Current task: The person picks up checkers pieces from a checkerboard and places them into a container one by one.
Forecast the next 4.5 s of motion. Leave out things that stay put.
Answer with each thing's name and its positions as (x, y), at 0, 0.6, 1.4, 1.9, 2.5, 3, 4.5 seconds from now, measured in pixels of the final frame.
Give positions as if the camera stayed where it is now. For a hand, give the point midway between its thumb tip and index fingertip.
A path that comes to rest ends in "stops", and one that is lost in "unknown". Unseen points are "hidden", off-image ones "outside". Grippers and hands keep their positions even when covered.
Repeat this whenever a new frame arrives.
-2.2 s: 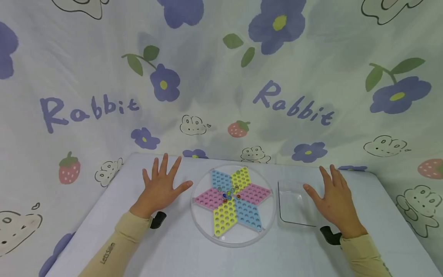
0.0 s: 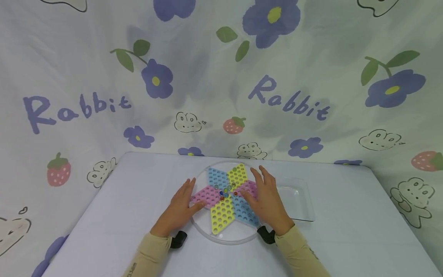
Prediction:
red glass marble: (235, 193) (236, 193) (236, 193) (236, 193) (237, 193) (237, 192) (252, 181)
right hand: (240, 182) (229, 186) (225, 194) (227, 196) (228, 196) (229, 194) (244, 185)

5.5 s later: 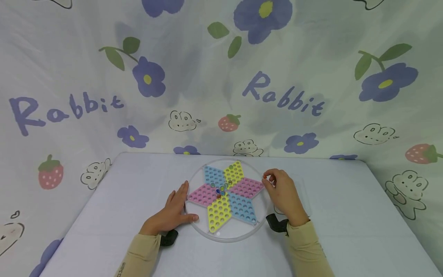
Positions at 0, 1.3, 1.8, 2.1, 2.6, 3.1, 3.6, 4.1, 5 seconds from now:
red glass marble: (264, 178) (276, 180) (283, 188) (288, 193) (296, 202) stops
right hand: (257, 180) (269, 181) (269, 183) (264, 181) (251, 181) (238, 183) (230, 181) (226, 179) (222, 183)

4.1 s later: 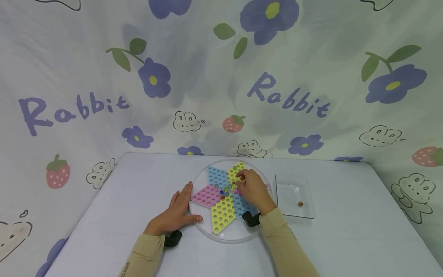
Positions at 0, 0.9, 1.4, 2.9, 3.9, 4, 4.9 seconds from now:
amber-swirl glass marble: (234, 183) (234, 182) (234, 183) (235, 182) (243, 180) (244, 180) (260, 185)
right hand: (230, 181) (226, 184) (226, 185) (227, 185) (234, 183) (236, 184) (252, 189)

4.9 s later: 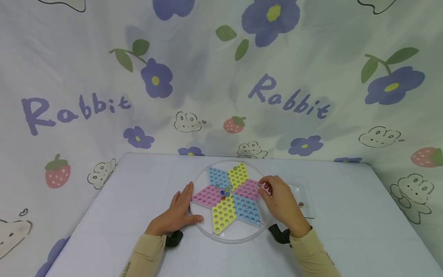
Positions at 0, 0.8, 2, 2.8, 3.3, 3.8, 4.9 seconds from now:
amber-swirl glass marble: (260, 185) (272, 188) (283, 194) hidden hidden hidden hidden
right hand: (252, 189) (264, 192) (275, 196) (276, 197) (271, 192) (260, 189) (238, 185)

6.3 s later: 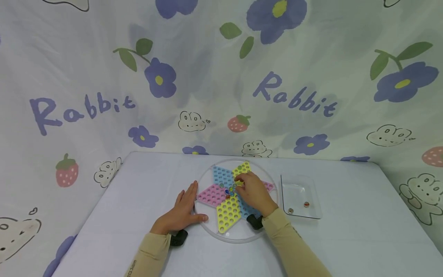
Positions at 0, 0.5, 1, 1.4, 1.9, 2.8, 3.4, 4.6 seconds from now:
clear greenish glass marble: (235, 186) (235, 185) (235, 185) (236, 184) (236, 185) (242, 186) (250, 189) (272, 190)
right hand: (228, 185) (227, 187) (227, 187) (227, 187) (229, 187) (234, 189) (243, 192) (265, 194)

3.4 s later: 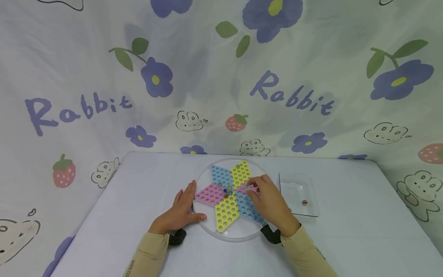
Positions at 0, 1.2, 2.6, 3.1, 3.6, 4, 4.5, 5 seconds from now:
clear greenish glass marble: (248, 187) (269, 189) (287, 197) (285, 198) hidden hidden hidden hidden
right hand: (240, 190) (263, 193) (280, 200) (279, 201) (275, 195) (261, 192) (241, 190) (230, 190)

